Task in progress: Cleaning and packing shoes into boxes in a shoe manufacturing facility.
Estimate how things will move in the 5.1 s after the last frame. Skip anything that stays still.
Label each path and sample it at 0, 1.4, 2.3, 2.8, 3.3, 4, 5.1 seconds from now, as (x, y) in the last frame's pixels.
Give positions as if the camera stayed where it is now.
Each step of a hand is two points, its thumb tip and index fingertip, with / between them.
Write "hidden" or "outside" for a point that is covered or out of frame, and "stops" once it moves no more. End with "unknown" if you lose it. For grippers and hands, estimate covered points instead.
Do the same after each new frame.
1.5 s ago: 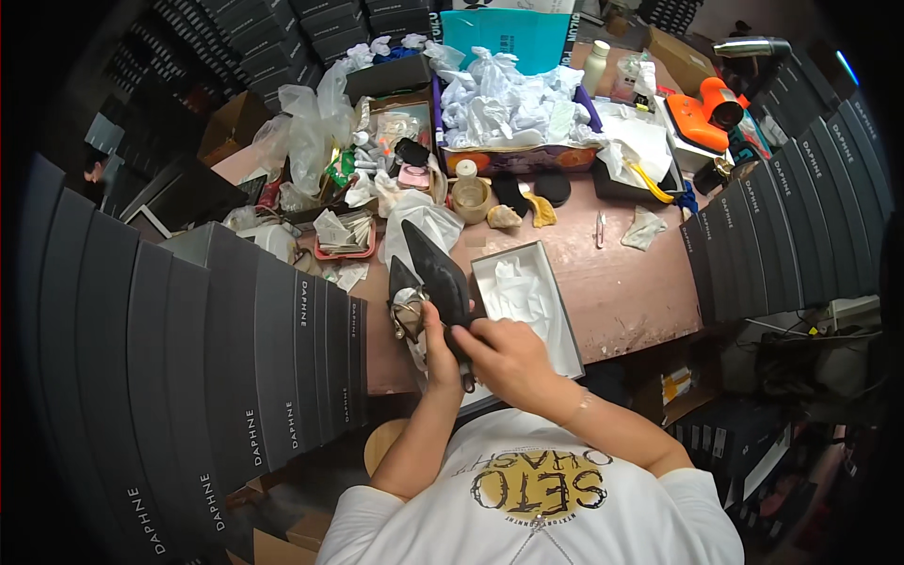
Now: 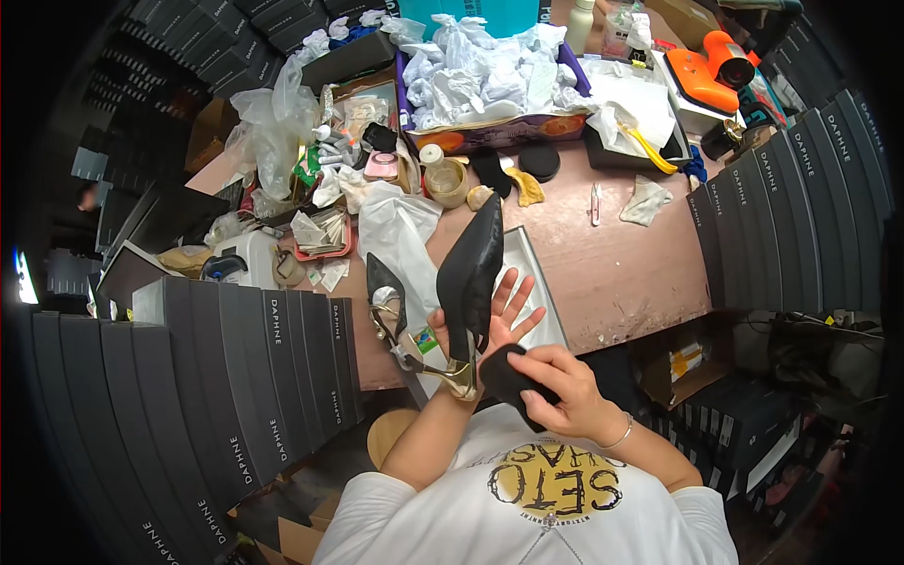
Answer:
black slingback shoe with gold heel: (469, 290) (361, 329) (493, 323) (516, 297) (472, 284) (467, 343) (424, 337)
black slingback shoe with gold heel: (390, 308) (529, 306) stops
black oblong sponge: (511, 379) (471, 433) (569, 270) stops
white wiping cloth: (646, 201) (646, 201) (646, 201) (650, 198) (551, 340) (475, 416) hidden
left hand: (443, 315)/(491, 271) (362, 341)/(396, 329) (514, 380)/(509, 356) (521, 347)/(523, 330) (448, 321)/(498, 315) (464, 378)/(480, 366) (411, 367)/(453, 360)
right hand: (526, 392)/(513, 359) (494, 437)/(473, 420) (568, 271)/(571, 255) (627, 223)/(629, 214) (571, 346)/(566, 331) (484, 417)/(490, 412) (460, 170)/(459, 161)

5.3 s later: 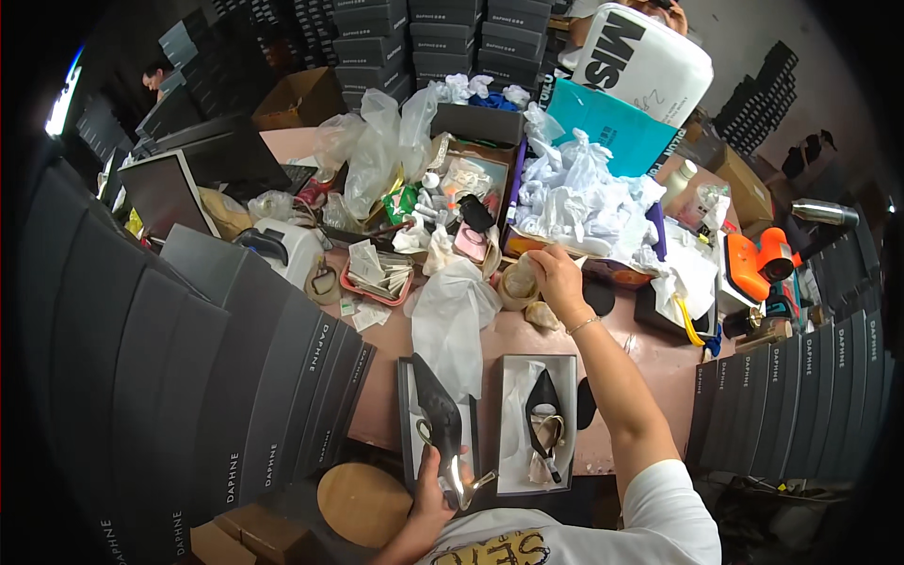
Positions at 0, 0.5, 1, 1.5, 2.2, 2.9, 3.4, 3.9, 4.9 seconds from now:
black slingback shoe with gold heel: (442, 421) (438, 400) (437, 402) (474, 398) (481, 410) (463, 407) (453, 422) (437, 418) (453, 429)
white wiping cloth: hidden hidden hidden (508, 507) (474, 494) (505, 499) (478, 500) (496, 500) (450, 476)
small clear bottle with white cap: (523, 274) (545, 269) (521, 274) stops
left hand: (423, 448)/(460, 448) (418, 429)/(462, 428) (415, 435)/(460, 434) (450, 428)/(492, 433) (455, 443)/(495, 458) (464, 421)/(484, 424) (452, 427)/(479, 435) (423, 451)/(461, 429) (429, 470)/(470, 452)
right hand: (531, 263)/(532, 254) (574, 265)/(594, 250) (521, 272)/(528, 250) (521, 504)/(510, 491) (484, 514)/(478, 495) (517, 518)/(510, 503) (496, 521)/(482, 511) (509, 521)/(498, 510) (466, 500)/(453, 488)

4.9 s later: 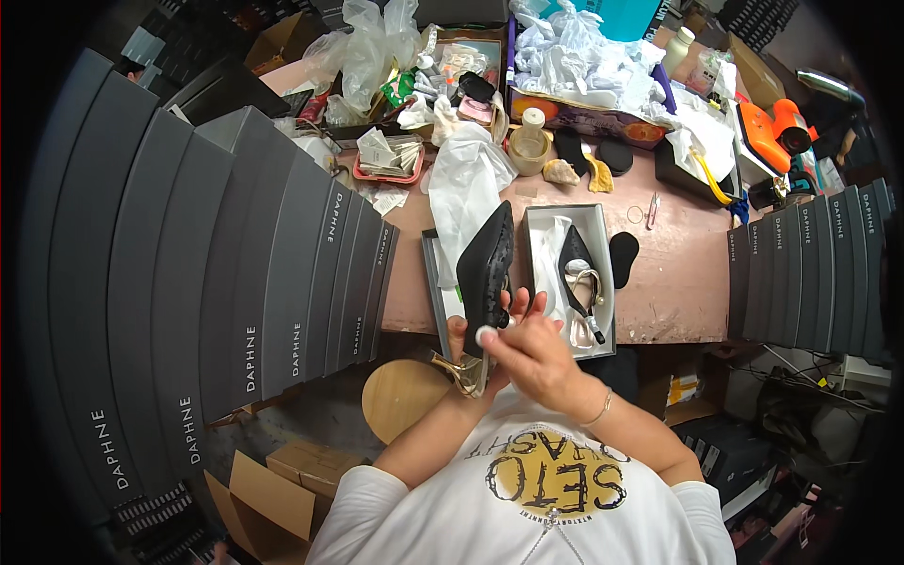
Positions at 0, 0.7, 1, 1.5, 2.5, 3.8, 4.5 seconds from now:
black slingback shoe with gold heel: (483, 285) (477, 270) (488, 270) (504, 272) (545, 269) (477, 262) (477, 262)
black oblong sponge: (623, 258) (623, 258) (623, 258) (623, 258) (623, 168) (616, 333) (636, 216)
white wiping cloth: (486, 336) (502, 382) (655, 289) (682, 239) stops
left hand: (460, 326)/(502, 299) (465, 295)/(498, 266) (476, 288)/(513, 265) (500, 323)/(528, 307) (558, 297)/(567, 292) (571, 314)/(561, 271) (537, 330)/(573, 331)
right hand: (504, 357)/(487, 338) (524, 400)/(501, 384) (673, 270)/(665, 249) (584, 321)/(583, 299) (625, 173)/(626, 155) (626, 334)/(629, 320) (637, 228)/(649, 206)

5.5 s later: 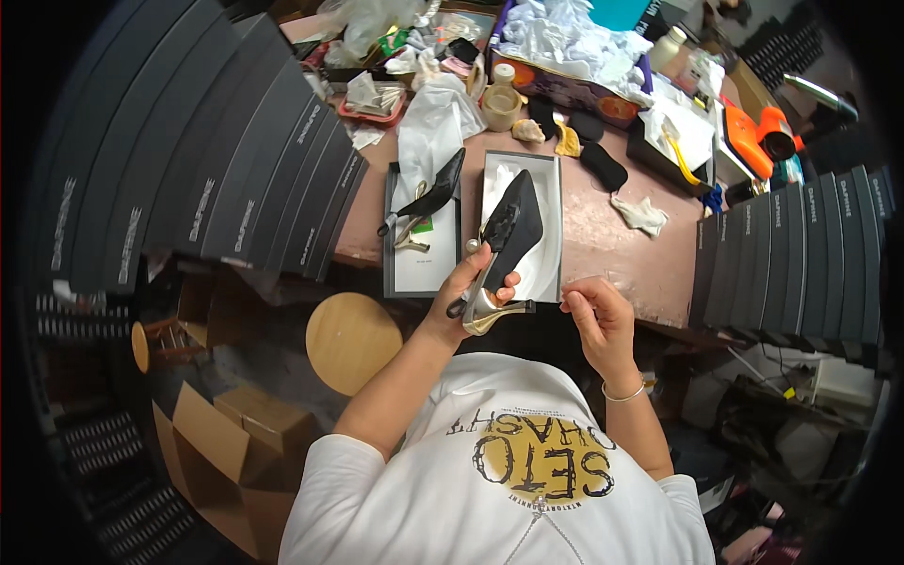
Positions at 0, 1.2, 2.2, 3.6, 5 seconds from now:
black slingback shoe with gold heel: (431, 198) (431, 198) (431, 198) (431, 198) (507, 210)
black slingback shoe with gold heel: (506, 243) (615, 328) (590, 298) hidden hidden
white translucent shoe bag: (503, 184) (511, 235) (595, 197) (621, 259) (630, 231)
white translucent shoe bag: (435, 127) (435, 127) (435, 127) (435, 127) (465, 142)
left hand: (480, 245)/(504, 253) (511, 210)/(515, 206) (555, 217)/(612, 194) (505, 231)/(493, 187) (453, 189)/(461, 184)
right hand: (570, 297)/(566, 294) (600, 387)/(625, 341) (608, 334)/(601, 278) (604, 262)/(612, 253) (517, 207)/(518, 162)

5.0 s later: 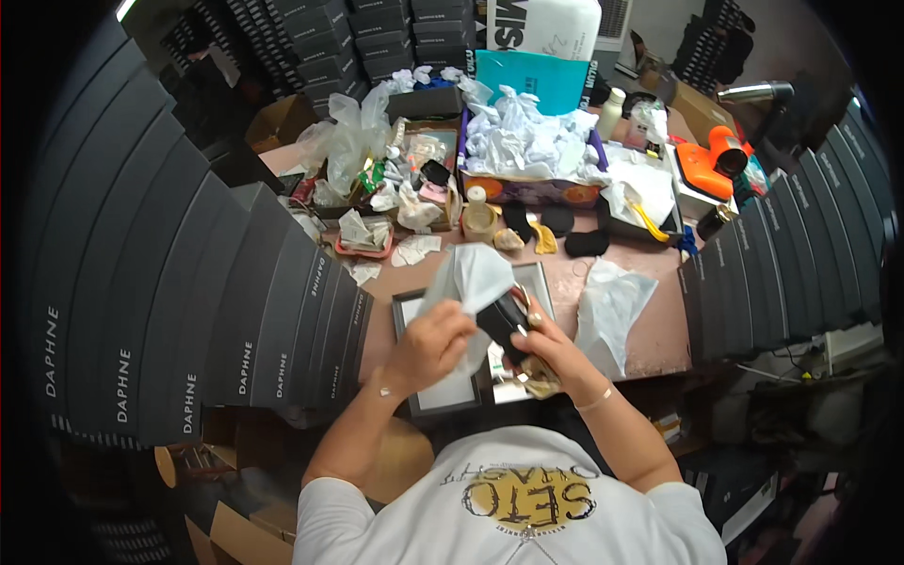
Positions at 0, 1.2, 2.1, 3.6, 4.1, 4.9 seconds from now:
black slingback shoe with gold heel: (506, 325) (524, 329) hidden hidden hidden hidden
white translucent shoe bag: (463, 297) (530, 307) (560, 359) (502, 334) (502, 356) (513, 356)
left hand: (460, 334)/(466, 330) (505, 375)/(522, 354) (565, 455)/(600, 441) (482, 340)/(488, 309) (496, 343)/(512, 332) (526, 333)/(535, 327)
right hand: (515, 337)/(507, 293) (524, 341)/(519, 327) (549, 338)/(534, 324) (506, 372)/(514, 341) (606, 377)/(622, 335) (617, 350)/(615, 336)

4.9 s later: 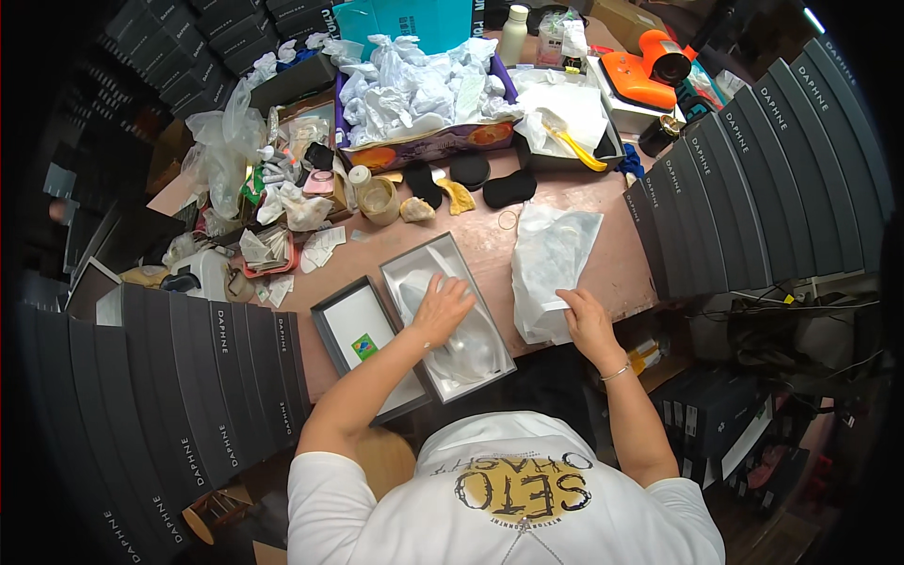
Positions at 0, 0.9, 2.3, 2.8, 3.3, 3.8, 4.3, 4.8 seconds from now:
white wiping cloth: hidden hidden (570, 236) (570, 236) (570, 236) (563, 235) (400, 203) (400, 203)
white translucent shoe bag: (551, 268) (554, 268) (432, 303) (439, 312) hidden hidden hidden hidden
gray shoebox base: (448, 316) (448, 316) (448, 316) (448, 316) (441, 323) (428, 328) (432, 335) (594, 261)
gray DAPHNE shoebox lid: (366, 347) (366, 347) (366, 347) (368, 342) (441, 317) (429, 325) (432, 332) (602, 254)
left hand: (460, 309)/(468, 299) (463, 321)/(470, 313) (449, 329)/(439, 308) (423, 371)/(413, 361) (411, 349)/(399, 334) (432, 345)/(377, 323) (414, 356)/(392, 344) (575, 347)/(573, 312)
right hand: (566, 309)/(561, 294) (578, 290)/(573, 275) (462, 332)/(469, 284) (465, 322)/(461, 289) (466, 327)/(474, 311) (567, 252)/(575, 237) (454, 256)/(465, 232) (636, 270)/(644, 250)

